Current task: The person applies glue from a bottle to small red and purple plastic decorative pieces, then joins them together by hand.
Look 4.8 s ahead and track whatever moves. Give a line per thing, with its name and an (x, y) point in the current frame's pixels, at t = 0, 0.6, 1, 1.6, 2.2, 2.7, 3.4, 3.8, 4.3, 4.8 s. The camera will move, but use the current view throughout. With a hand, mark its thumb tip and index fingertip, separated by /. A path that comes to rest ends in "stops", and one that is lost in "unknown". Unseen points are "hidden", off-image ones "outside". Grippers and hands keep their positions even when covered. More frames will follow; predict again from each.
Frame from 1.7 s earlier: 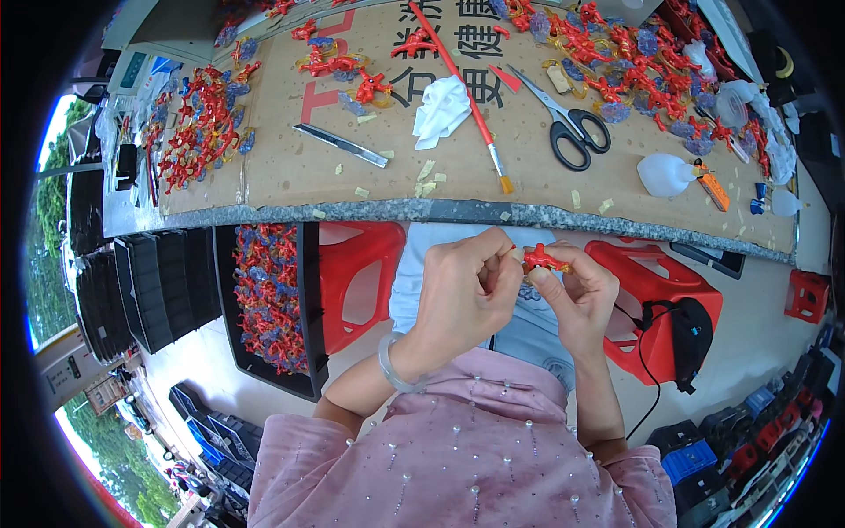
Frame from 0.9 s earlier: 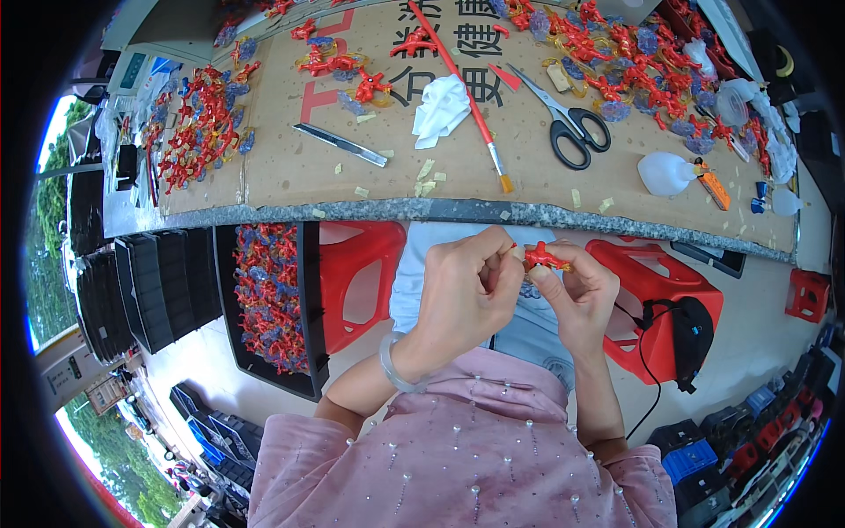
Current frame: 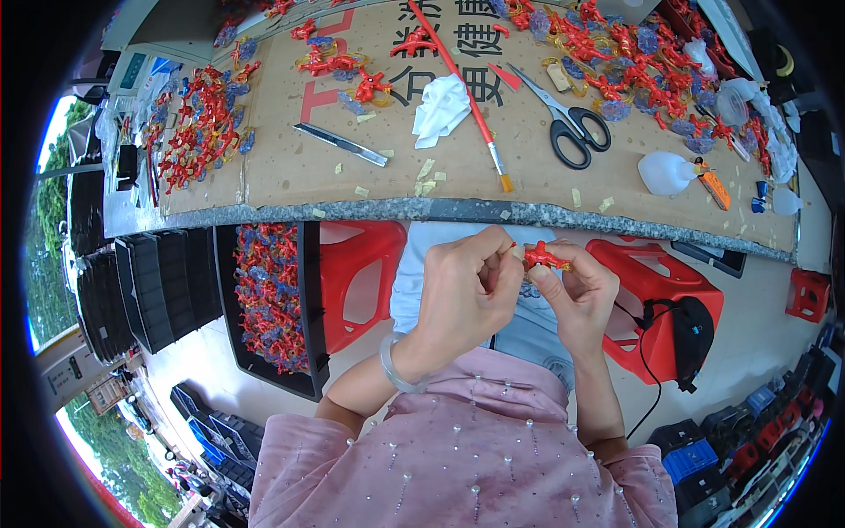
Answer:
red, yellow and purple plastic ornament: (541, 257) (541, 257) (541, 256) (535, 245) (536, 262) (527, 269) (525, 245) (522, 242) (519, 233) (520, 241)
left hand: (515, 255)/(506, 265) (516, 249)/(508, 269) (517, 250)/(504, 266) (510, 258)/(501, 232) (515, 268)/(533, 245) (513, 268)/(533, 254) (513, 263)/(515, 235) (510, 257)/(511, 236) (504, 243)/(504, 229) (514, 266)/(529, 232)
right hand: (528, 275)/(534, 253) (530, 275)/(535, 252) (529, 271)/(533, 250) (528, 260)/(535, 230) (522, 268)/(545, 217) (531, 262)/(550, 230) (528, 261)/(547, 214) (524, 274)/(547, 217) (520, 267)/(552, 232) (522, 266)/(550, 244)

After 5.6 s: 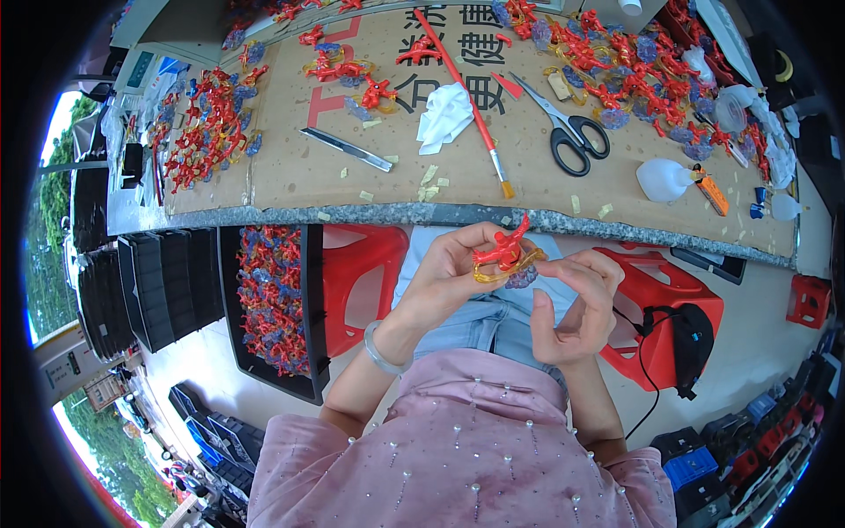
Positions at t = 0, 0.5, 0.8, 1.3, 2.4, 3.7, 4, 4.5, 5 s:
red, yellow and purple plastic ornament: (510, 256) (483, 255) (455, 253) (475, 274) (504, 280) (501, 265) (486, 259) (489, 248) (482, 242)
white plastic glue bottle: (664, 180) (664, 180) (664, 180) (664, 180) (664, 180) (664, 180) (664, 180) (666, 199) (591, 295)
left hand: (508, 278)/(516, 242) (481, 274)/(498, 253) (445, 274)/(473, 247) (444, 272)/(483, 242) (503, 293)/(507, 246) (493, 276)/(497, 252) (480, 268)/(486, 245) (481, 259)/(486, 236) (476, 249)/(478, 224)
right hand: (542, 293)/(560, 267) (535, 295)/(557, 268) (528, 279)/(543, 245) (500, 255)/(502, 254) (515, 254)/(511, 262) (513, 280)/(518, 243) (645, 215)/(686, 201) (651, 198)/(671, 167) (571, 314)/(588, 276)

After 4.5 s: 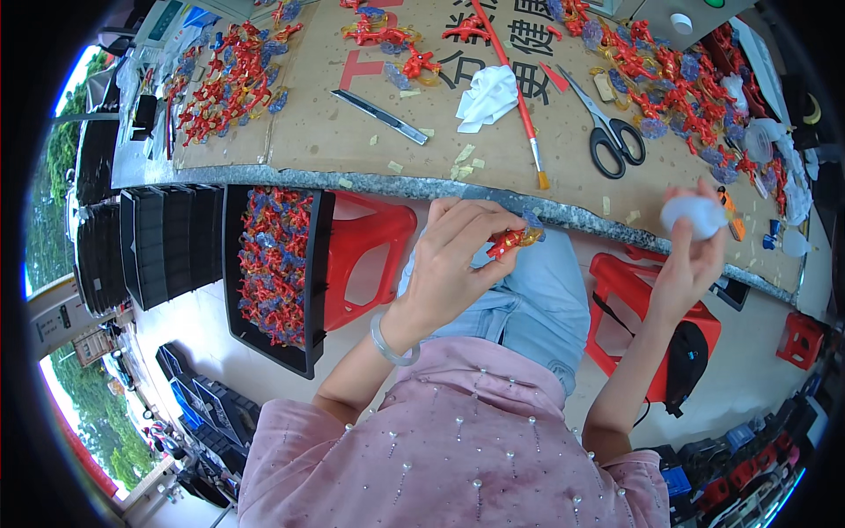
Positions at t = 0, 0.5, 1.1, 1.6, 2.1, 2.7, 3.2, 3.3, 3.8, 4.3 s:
red, yellow and purple plastic ornament: (516, 238) (512, 231) (512, 238) (512, 237) (511, 237) (527, 245) (442, 227) (440, 238) (456, 269) (473, 254)
white plastic glue bottle: (693, 215) (616, 298) (590, 311) (586, 307) (666, 283) (691, 201) stops
crumpled white tissue: (488, 98) (488, 98) (488, 98) (488, 98) (488, 98) (488, 98) (479, 121) (467, 206) (477, 227) (459, 100)
left hand: (506, 248)/(517, 225) (504, 237)/(513, 211) (489, 246)/(507, 217) unknown
right hand: (679, 211)/(700, 186) (593, 314)/(611, 280) (546, 313)/(596, 277) (542, 311)/(591, 275) (651, 304)/(669, 256) (703, 245)/(737, 235) (496, 112)/(488, 109) (485, 166)/(477, 161) (489, 226)/(473, 211) (495, 275)/(484, 242)

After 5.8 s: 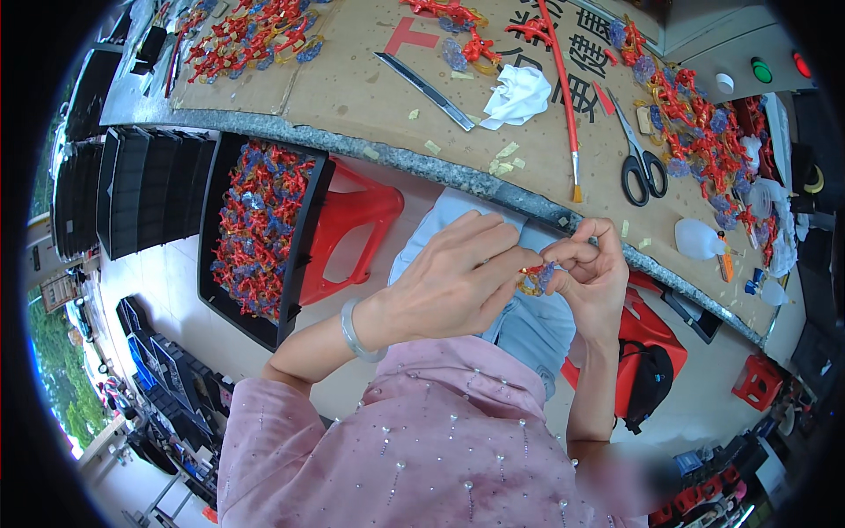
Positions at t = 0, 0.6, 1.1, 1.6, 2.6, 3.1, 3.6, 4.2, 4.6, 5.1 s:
right hand: (540, 273)/(578, 240) (549, 286)/(570, 237) stops

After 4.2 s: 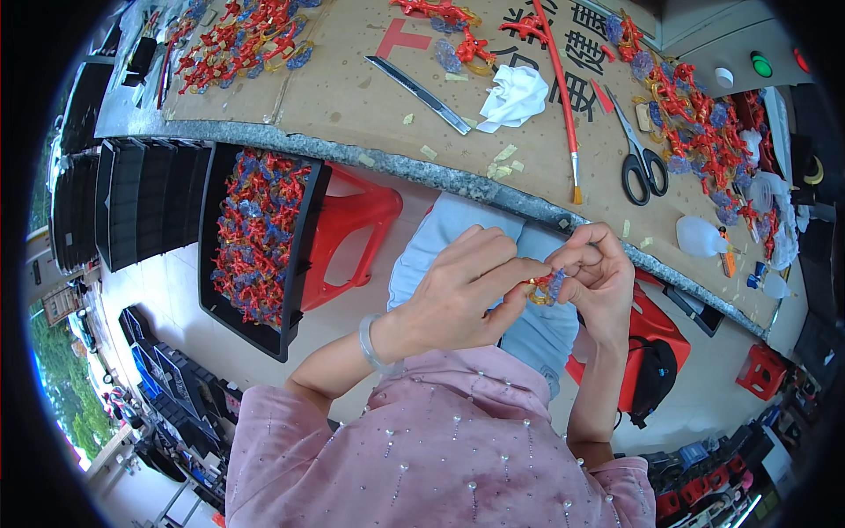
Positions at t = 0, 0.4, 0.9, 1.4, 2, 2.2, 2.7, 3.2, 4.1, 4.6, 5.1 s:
red, yellow and purple plastic ornament: (545, 286) (545, 286) (545, 286) (545, 284) (530, 260) (530, 257) (529, 274) (526, 293) (525, 297) (526, 297) (528, 290)
left hand: (518, 281)/(545, 269) (516, 281)/(544, 270) (516, 281)/(546, 270) (517, 281)/(542, 268) (511, 257)/(533, 220) (497, 246)/(528, 212) (515, 268)/(526, 238) (518, 287)/(521, 277) (522, 298)/(520, 283) (524, 297)/(528, 287) (522, 289)/(526, 276)
right hand: (553, 289)/(573, 240) (554, 290)/(572, 240) (554, 289)/(571, 241) (552, 286)/(571, 240) (542, 283)/(554, 258) (541, 282)/(557, 264) (542, 286)/(552, 272) (539, 299)/(529, 292) (539, 309)/(540, 306) (541, 309)/(539, 305) (550, 304)/(541, 292)

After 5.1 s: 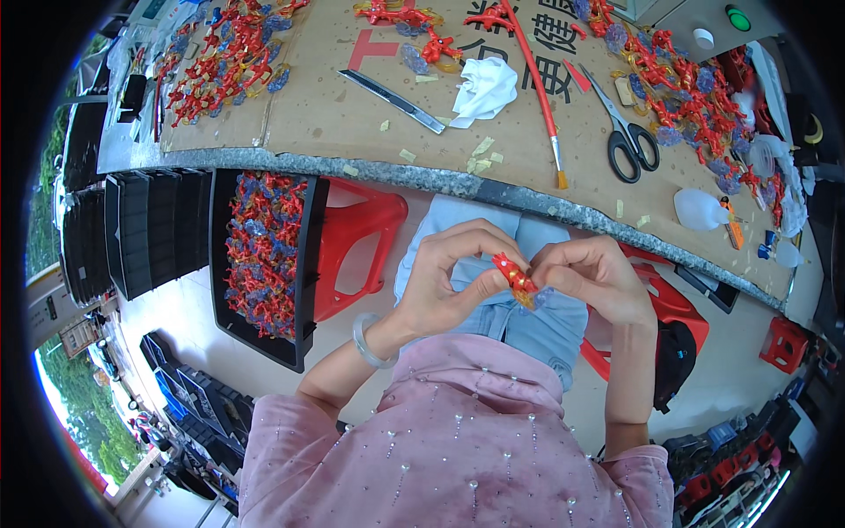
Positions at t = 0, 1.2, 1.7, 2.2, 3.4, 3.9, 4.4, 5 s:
red, yellow and purple plastic ornament: (519, 281) (511, 269) (512, 257) (517, 259) (521, 250) (503, 256) (488, 256) (471, 250)
left hand: (513, 280)/(515, 267) (495, 276)/(516, 254) (498, 270)/(507, 261) (504, 260)/(513, 264) (502, 267)/(504, 218) (468, 237)/(468, 240) (465, 231)/(458, 249) (450, 222)/(435, 253)
right hand: (542, 293)/(534, 282) (535, 265)/(547, 220) (535, 243)/(535, 222) (533, 245)/(523, 218) (546, 248)/(520, 219) (533, 230)/(481, 244) (521, 233)/(468, 250) (487, 266)/(494, 239)

